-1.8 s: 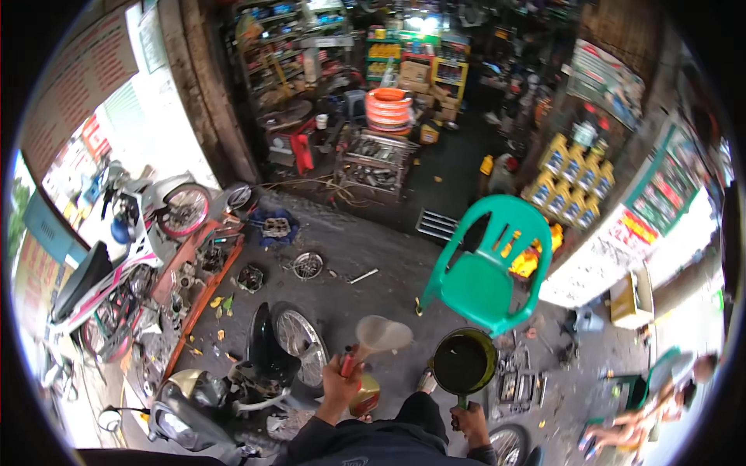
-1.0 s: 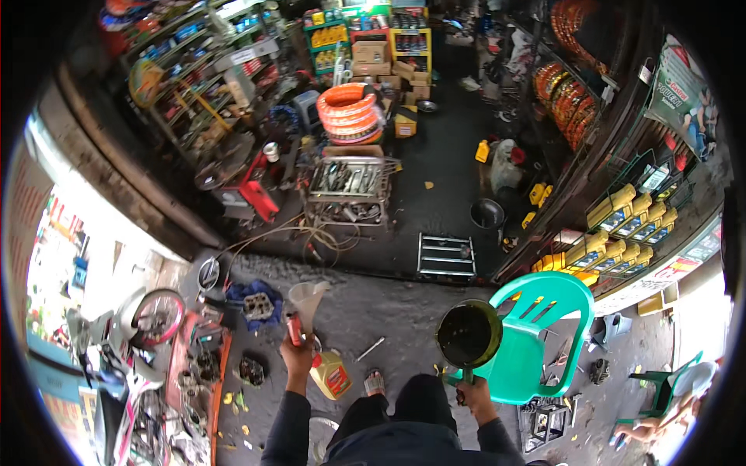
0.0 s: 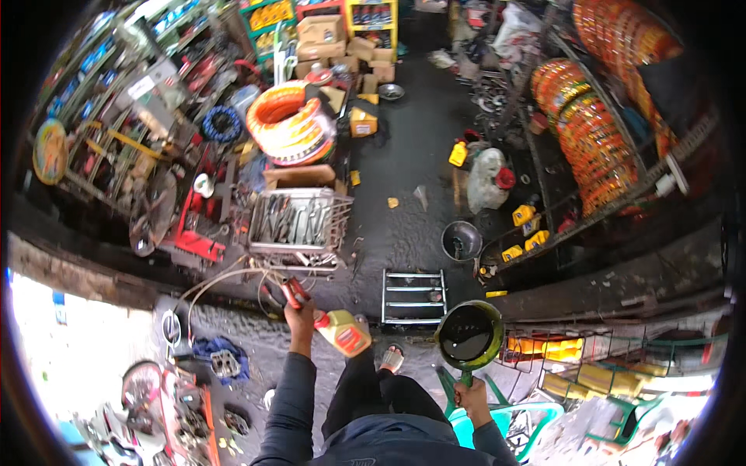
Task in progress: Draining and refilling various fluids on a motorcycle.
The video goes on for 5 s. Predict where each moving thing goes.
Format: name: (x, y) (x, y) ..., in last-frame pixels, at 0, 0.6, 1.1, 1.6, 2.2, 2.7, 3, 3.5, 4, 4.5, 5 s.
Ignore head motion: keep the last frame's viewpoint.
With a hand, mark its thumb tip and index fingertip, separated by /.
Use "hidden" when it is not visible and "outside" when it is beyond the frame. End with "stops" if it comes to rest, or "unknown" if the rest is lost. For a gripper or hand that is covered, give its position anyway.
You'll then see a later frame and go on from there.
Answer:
green oil drain pan with handle: (470, 336) (448, 293) (448, 268) (462, 262) (471, 279) (487, 234) (506, 213) (515, 210) (519, 209) (520, 206) (519, 216)
pale yellow oil bottle with small red tube: (344, 332) (323, 422) (282, 363) (395, 203) (526, 270) hidden hidden hidden hidden hidden hidden
left hand: (312, 301)/(306, 297) (287, 404)/(264, 396) (266, 350)/(266, 351) (381, 201)/(380, 201) (506, 271)/(518, 265) (465, 189)/(465, 191) (496, 176)/(493, 179) stops
right hand: (455, 385)/(459, 388) (445, 342)/(450, 346) (431, 308)/(434, 311) (431, 279)/(430, 282) (436, 271)/(436, 272) (458, 229)/(456, 229) (480, 206)/(478, 206) (492, 202)/(494, 206) (499, 201)/(499, 204) stops

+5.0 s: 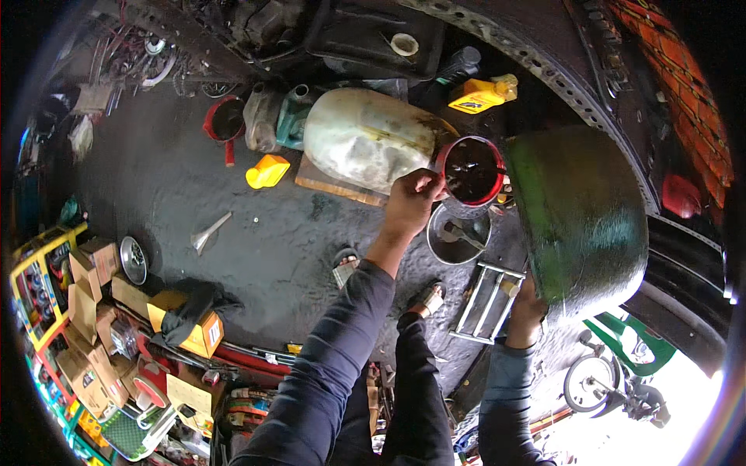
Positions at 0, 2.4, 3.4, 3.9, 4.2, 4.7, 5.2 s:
green oil drain pan with handle: (574, 219) hidden hidden (509, 144) stops
translucent long-spout funnel: (209, 234) (192, 260) (138, 388) (130, 452) hidden outside outside
dark gray rag: (192, 309) (193, 317) (151, 309) (236, 349) (467, 463) (472, 446) (551, 425)
left hand: (442, 176)/(445, 183) (192, 356)/(193, 350) (141, 299)/(149, 288) (322, 417)/(305, 384) outside outside (564, 450)/(576, 441)
right hand: (543, 271)/(540, 256) (209, 250)/(211, 255) (183, 362)/(193, 337) (361, 441)/(363, 393) outside/(488, 443) (443, 461)/(462, 443) (605, 383)/(599, 380)

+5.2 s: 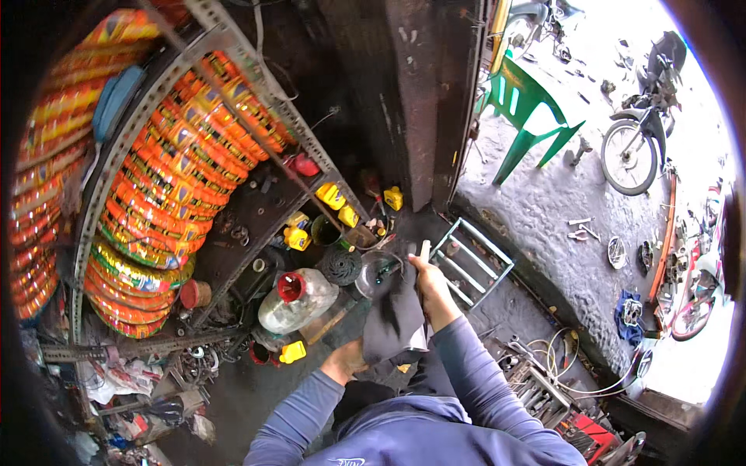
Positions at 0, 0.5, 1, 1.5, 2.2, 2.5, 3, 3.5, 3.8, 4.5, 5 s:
translucent long-spout funnel: (417, 315) (471, 270) (504, 242) (493, 123) hidden hidden hidden hidden hidden hidden hidden
dark gray rag: (393, 320) (447, 276) (462, 218) (400, 298) (402, 315) (359, 410) (298, 439) (262, 464) outside outside (284, 459)
left hand: (386, 327)/(382, 317) (465, 258)/(467, 255) (447, 192)/(456, 198) (406, 319)/(400, 313) (403, 371)/(405, 360) (340, 462)/(320, 457) outside outside outside outside outside
right hand: (414, 252)/(404, 260) (462, 209)/(461, 224) (502, 247)/(517, 225) (497, 129)/(504, 104) (378, 378)/(348, 384) (342, 426)/(312, 420) outside outside outside outside outside

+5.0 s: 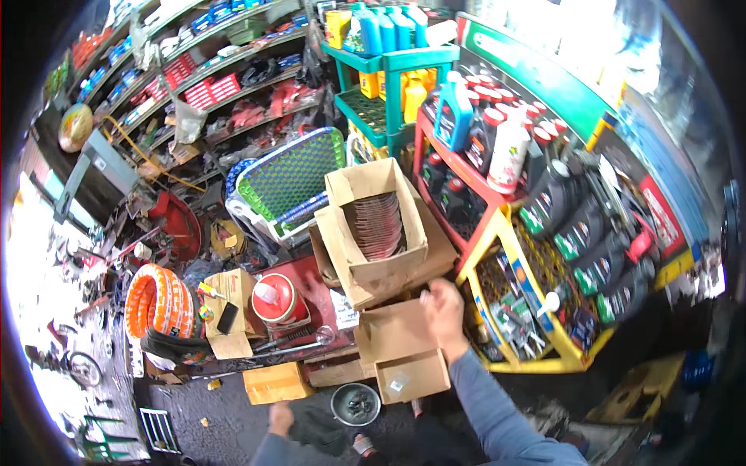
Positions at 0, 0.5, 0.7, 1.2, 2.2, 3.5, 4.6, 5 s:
translucent long-spout funnel: hidden hidden hidden hidden hidden (105, 439) (107, 393) (85, 346)
dark gray rag: (318, 429) (285, 374) (285, 374) (285, 374) hidden hidden hidden hidden
blue oil bottle with white cap: (452, 114) (474, 132) (481, 118) (357, 339) (120, 420) (112, 371) (116, 335) (108, 307)
left hand: (297, 398)/(299, 390) outside outside outside (124, 420)/(125, 423) (118, 450)/(120, 447) (117, 406)/(120, 410) (93, 357)/(95, 359)
right hand: (438, 296)/(446, 288) (483, 119)/(493, 107) (480, 112)/(488, 103) (372, 338)/(370, 304) (138, 426)/(131, 419) (117, 375)/(113, 364) (120, 340)/(121, 331) (112, 311)/(113, 299)

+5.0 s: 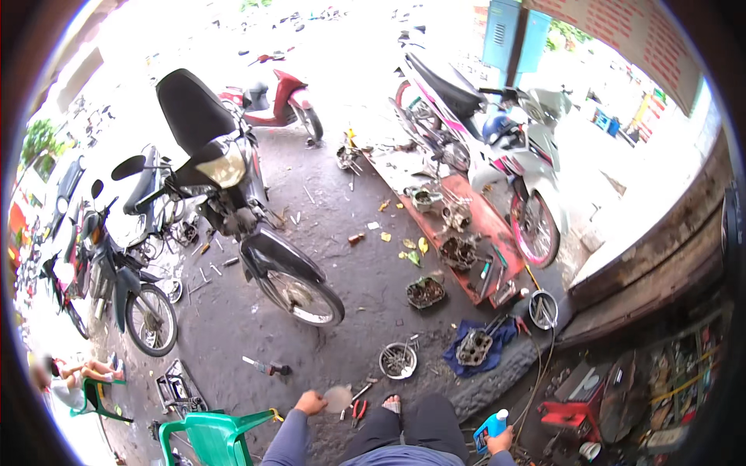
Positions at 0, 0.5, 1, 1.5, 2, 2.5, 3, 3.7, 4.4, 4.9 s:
translucent long-spout funnel: (340, 398) (322, 250) (295, 188) (327, 126) (362, 124) (370, 124) (370, 124) hidden hidden hidden
blue oil bottle with white cap: (491, 431) (458, 293) (383, 142) (364, 102) (378, 115) stops
left hand: (326, 402)/(323, 402) (313, 279)/(312, 285) (295, 216)/(297, 220) (318, 146)/(318, 148) (355, 137)/(354, 138) (362, 146)/(363, 148) (323, 134)/(323, 140) (308, 43)/(308, 44) (312, 42)/(314, 43) (303, 46)/(304, 48)
right hand: (485, 436)/(507, 426) (458, 319)/(476, 309) (391, 171)/(405, 164) (367, 125)/(379, 123) (382, 131)/(391, 133) (388, 140)/(397, 142) (342, 134)/(350, 149) (394, 82)/(396, 86) (359, 67)/(358, 66) (282, 69)/(282, 70)

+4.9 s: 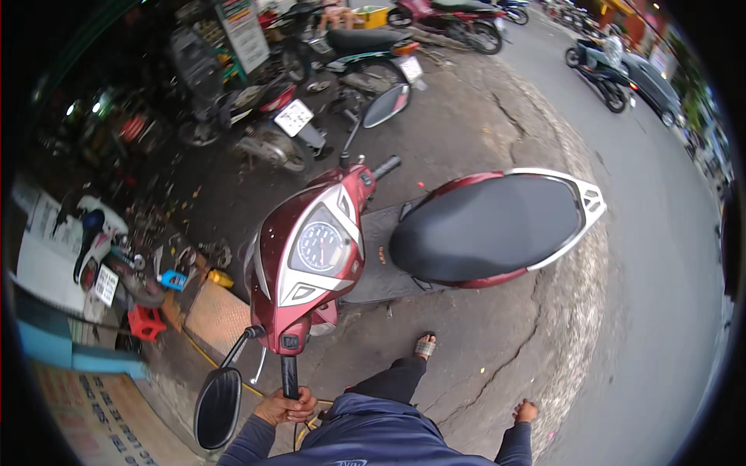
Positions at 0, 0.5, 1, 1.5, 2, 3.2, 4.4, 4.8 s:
red and silver scooter: (367, 250) (358, 285) (340, 295) (317, 263) (305, 246) (334, 252) (322, 239) (309, 245)
left hand: (298, 403)/(297, 401) (310, 412)/(295, 414) (270, 422)/(259, 425) (191, 315)/(184, 315) (181, 258)/(176, 258) (245, 307)/(240, 312) (261, 325)/(254, 332) (261, 330)/(256, 337)
right hand: (525, 397)/(524, 397) (573, 241)/(567, 254) (530, 186)/(529, 201) (538, 204)/(536, 216) (530, 194)/(528, 212) (517, 180)/(523, 195) (292, 183)/(292, 180) (285, 195)/(285, 198)

